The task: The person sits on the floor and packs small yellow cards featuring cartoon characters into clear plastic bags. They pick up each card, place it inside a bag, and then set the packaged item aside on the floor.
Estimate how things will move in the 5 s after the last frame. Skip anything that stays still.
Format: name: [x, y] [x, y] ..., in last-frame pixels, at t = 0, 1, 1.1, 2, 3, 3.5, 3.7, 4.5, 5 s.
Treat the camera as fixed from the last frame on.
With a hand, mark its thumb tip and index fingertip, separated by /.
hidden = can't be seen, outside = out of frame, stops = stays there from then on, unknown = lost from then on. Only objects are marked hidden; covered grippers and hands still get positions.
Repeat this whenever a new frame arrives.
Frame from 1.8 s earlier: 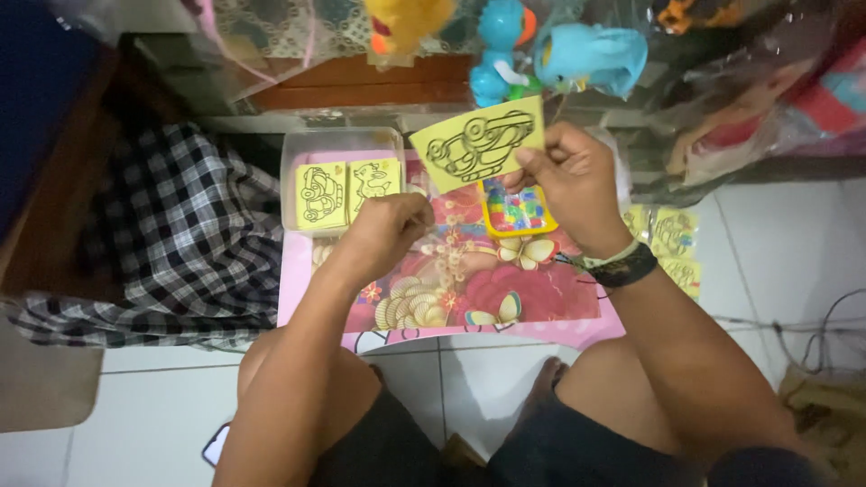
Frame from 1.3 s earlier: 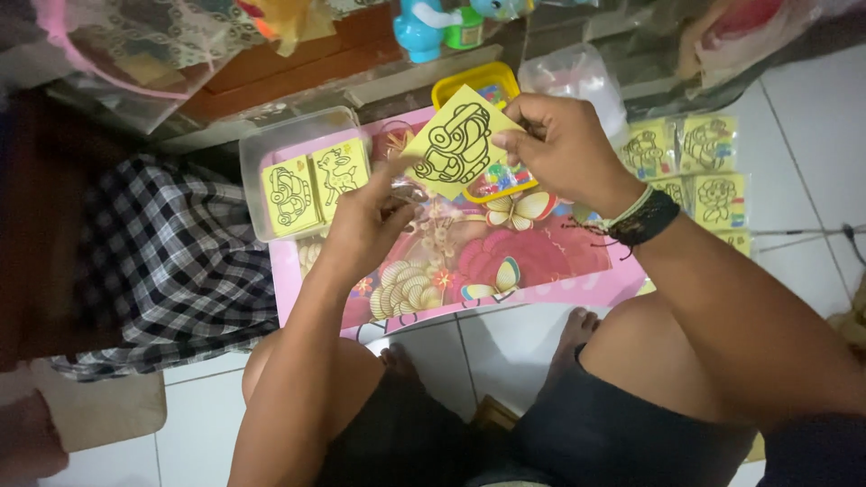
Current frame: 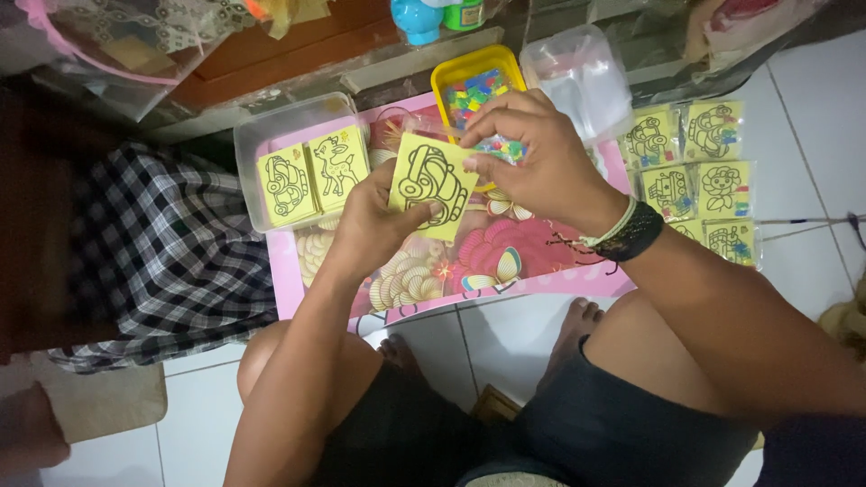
yellow car picture card: [433, 187] [415, 195] [405, 192] [372, 190] [412, 200] [425, 208] [426, 210] [428, 206] [433, 208]
clear plastic bag: [433, 179] [416, 168] [406, 167] [372, 160] [416, 185] [426, 191] [427, 192] [433, 190] [437, 192]
small multicolored packet strip: hidden hidden hidden hidden [454, 127] [439, 177] [441, 172] [433, 203] [439, 197]
left hand: [442, 209]/[430, 169] [419, 194]/[400, 155] [407, 193]/[385, 162] [383, 196]/[361, 167] [414, 214]/[401, 179] [423, 223]/[418, 197] [428, 223]/[421, 197] [433, 218]/[428, 187] [419, 207]/[425, 186]
right hand: [465, 158]/[463, 148] [467, 143]/[468, 143] [484, 113]/[480, 110] [494, 80]/[495, 82] [488, 107]/[478, 105] [442, 147]/[428, 149] [453, 141]/[441, 140] [448, 172]/[439, 169] [451, 170]/[440, 168]

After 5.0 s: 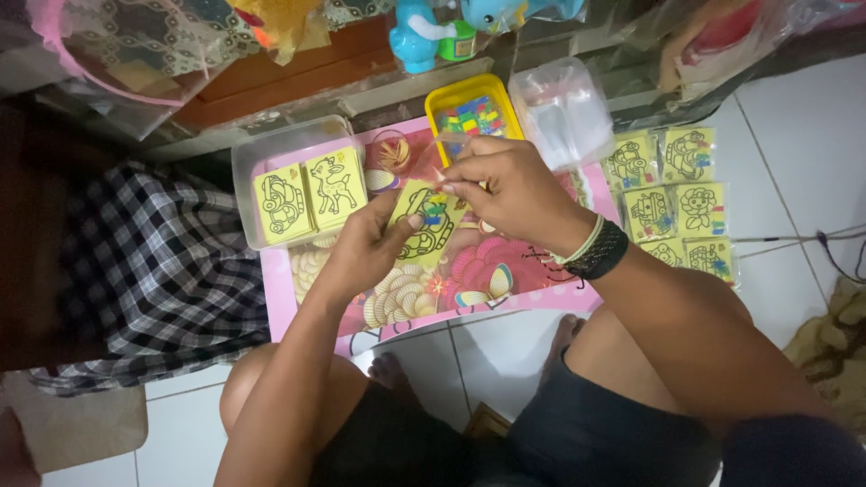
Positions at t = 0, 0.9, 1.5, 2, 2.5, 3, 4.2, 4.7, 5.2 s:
yellow car picture card: [428, 223] [422, 185] [417, 181] [394, 181] [398, 186] [307, 151] [290, 160] [314, 157] [378, 170]
clear plastic bag: [432, 207] [427, 183] [425, 181] [403, 181] [403, 185] [320, 134] [305, 139] [330, 139] [396, 162]
small multicolored packet strip: [433, 212] [421, 215] hidden hidden hidden [317, 176] hidden hidden hidden
thin wooden stick: hidden hidden hidden hidden hidden hidden hidden [410, 130] [423, 155]
left hand: [414, 222]/[420, 202] [441, 236]/[390, 146] [433, 230]/[389, 146] [408, 222]/[372, 148] [403, 212]/[385, 155] [327, 191]/[267, 130] [316, 203]/[251, 135] [335, 201]/[277, 133] [385, 214]/[352, 146]
right hand: [446, 186]/[435, 184] [451, 171]/[448, 173] [443, 165]/[437, 166] [423, 165]/[417, 170] [410, 176]/[409, 190] [436, 132]/[427, 129] [383, 151]/[388, 149] [420, 112]/[432, 113] [438, 140]/[448, 142]

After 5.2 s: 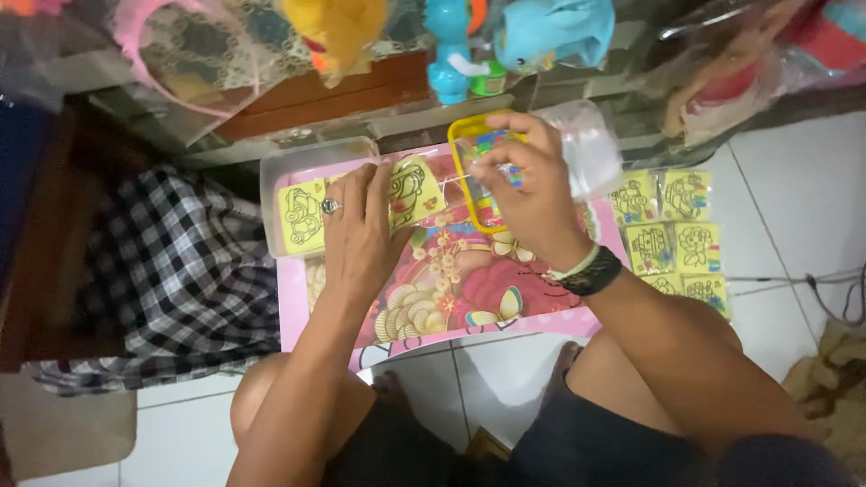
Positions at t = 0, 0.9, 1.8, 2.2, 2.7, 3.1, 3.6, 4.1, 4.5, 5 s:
yellow car picture card: [410, 189] [431, 205] [404, 187] [395, 181] [440, 174] [441, 246] [446, 238] [428, 229] [435, 233] [433, 236]
clear plastic bag: [428, 183] [442, 201] [416, 178] [407, 169] [448, 167] [440, 230] [443, 222] [427, 213] [435, 228] [433, 234]
small multicolored packet strip: hidden [429, 238] [409, 224] [399, 224] [437, 199] [468, 258] [476, 251] [456, 238] [461, 241] [460, 246]
thin wooden stick: [459, 177] [471, 200] [443, 208] [436, 207] hidden hidden hidden hidden hidden hidden
left hand: [410, 231]/[390, 165] [410, 228]/[392, 224] [390, 206]/[361, 230] [374, 210]/[367, 209] [417, 208]/[382, 167] [422, 208]/[423, 195] [424, 223]/[390, 165] [411, 209]/[412, 185] [417, 222]/[417, 201] [410, 217]/[404, 217]
right hand: [475, 165]/[483, 167] [463, 188]/[468, 192] [485, 178]/[490, 141] [491, 168]/[489, 158] [481, 164]/[471, 160] [456, 207]/[449, 211] [466, 180]/[456, 201] [457, 206]/[452, 163] [459, 211]/[448, 195] [462, 202]/[460, 210]

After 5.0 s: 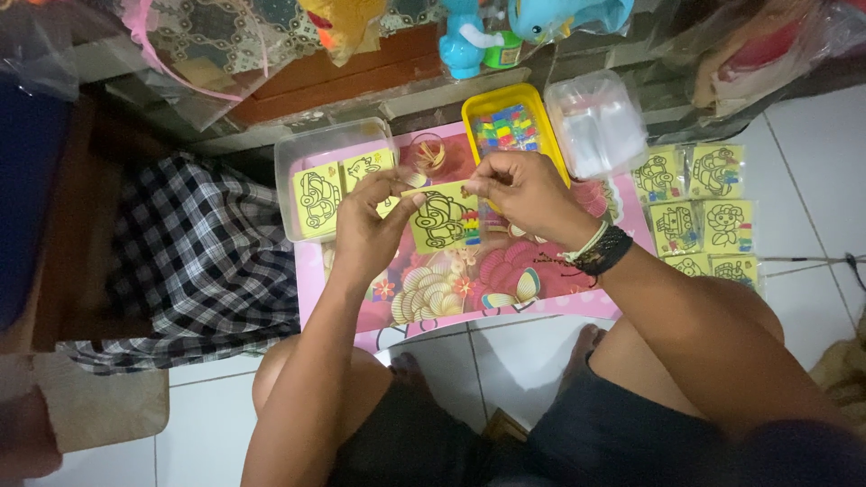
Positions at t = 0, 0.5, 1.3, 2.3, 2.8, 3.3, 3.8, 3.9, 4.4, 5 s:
yellow car picture card: [444, 218] [440, 213] [716, 94] [697, 176] [713, 173] stops
clear plastic bag: [444, 215] [440, 213] [716, 94] [697, 176] [713, 173] stops
small multicolored packet strip: [471, 227] [473, 226] [738, 127] hidden hidden hidden hidden hidden hidden hidden
clear plastic bag: hidden hidden hidden hidden hidden hidden hidden hidden [568, 132] [581, 114]
left hand: [420, 199]/[414, 198] [407, 191]/[406, 188] [456, 157]/[460, 159] [440, 161]/[438, 161] [444, 172]/[436, 166] [391, 207]/[387, 194] [347, 222]/[344, 211] [352, 222]/[348, 209] [365, 217]/[362, 205] [380, 212]/[377, 202]
right hand: [473, 182]/[470, 190] [465, 190]/[469, 189] [755, 102]/[777, 103] [720, 176]/[724, 175] [722, 171]/[730, 176] [566, 156]/[577, 131] [570, 132]/[579, 129] [580, 142]/[580, 133] [565, 139]/[568, 141] [616, 105]/[608, 101]

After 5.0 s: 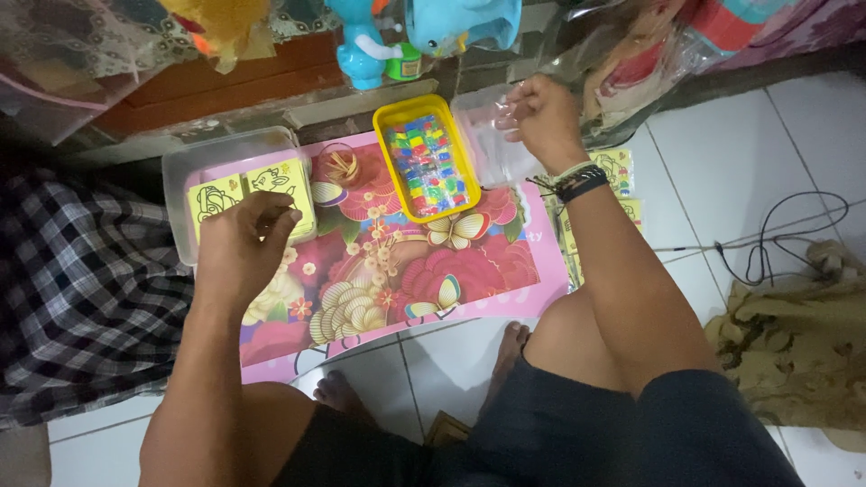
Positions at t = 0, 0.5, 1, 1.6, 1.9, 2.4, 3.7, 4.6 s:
clear plastic bag: [490, 115] [367, 189] [353, 218] [399, 227] [394, 224] [351, 181] [391, 220] [405, 237]
left hand: [292, 217]/[289, 206] [340, 209]/[358, 177] [339, 204]/[348, 191] [394, 241]/[398, 218] [394, 236]/[396, 225] [342, 191]/[337, 177] [383, 227]/[374, 212] [404, 251]/[399, 203]
right hand: [520, 107]/[513, 103] [377, 237]/[372, 236] [365, 283]/[368, 257] [395, 201]/[395, 190] [395, 203]/[393, 185] [395, 230]/[393, 223] [405, 221]/[398, 181] [425, 215]/[404, 220]

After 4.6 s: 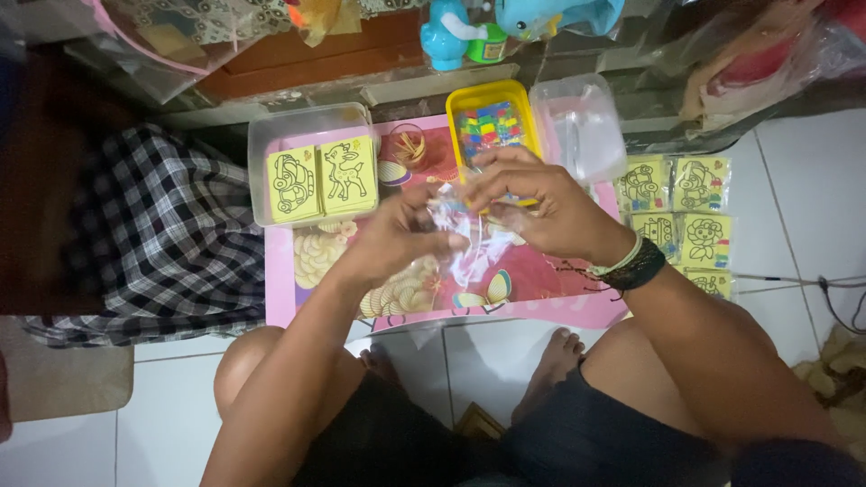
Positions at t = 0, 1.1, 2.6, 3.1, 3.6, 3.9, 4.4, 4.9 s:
clear plastic bag: [467, 233] [369, 256] [425, 238] [458, 222] [448, 232] [445, 208] [449, 208] [410, 162]
yellow car picture card: [292, 184] [292, 184] [445, 149] [506, 163] [457, 229] [452, 199] [447, 227] [405, 186]
left hand: [463, 246]/[464, 196] [366, 273]/[366, 269] [422, 236]/[423, 228] [449, 212]/[447, 146] [454, 229]/[440, 160] [456, 232]/[449, 197] [461, 225]/[452, 179] [407, 196]/[396, 174]
right hand: [491, 213]/[469, 216] [352, 185]/[342, 160] [492, 145]/[503, 137] [539, 158]/[544, 152] [479, 215]/[486, 210] [480, 180]/[481, 161] [466, 190]/[472, 187] [518, 129]/[515, 127]

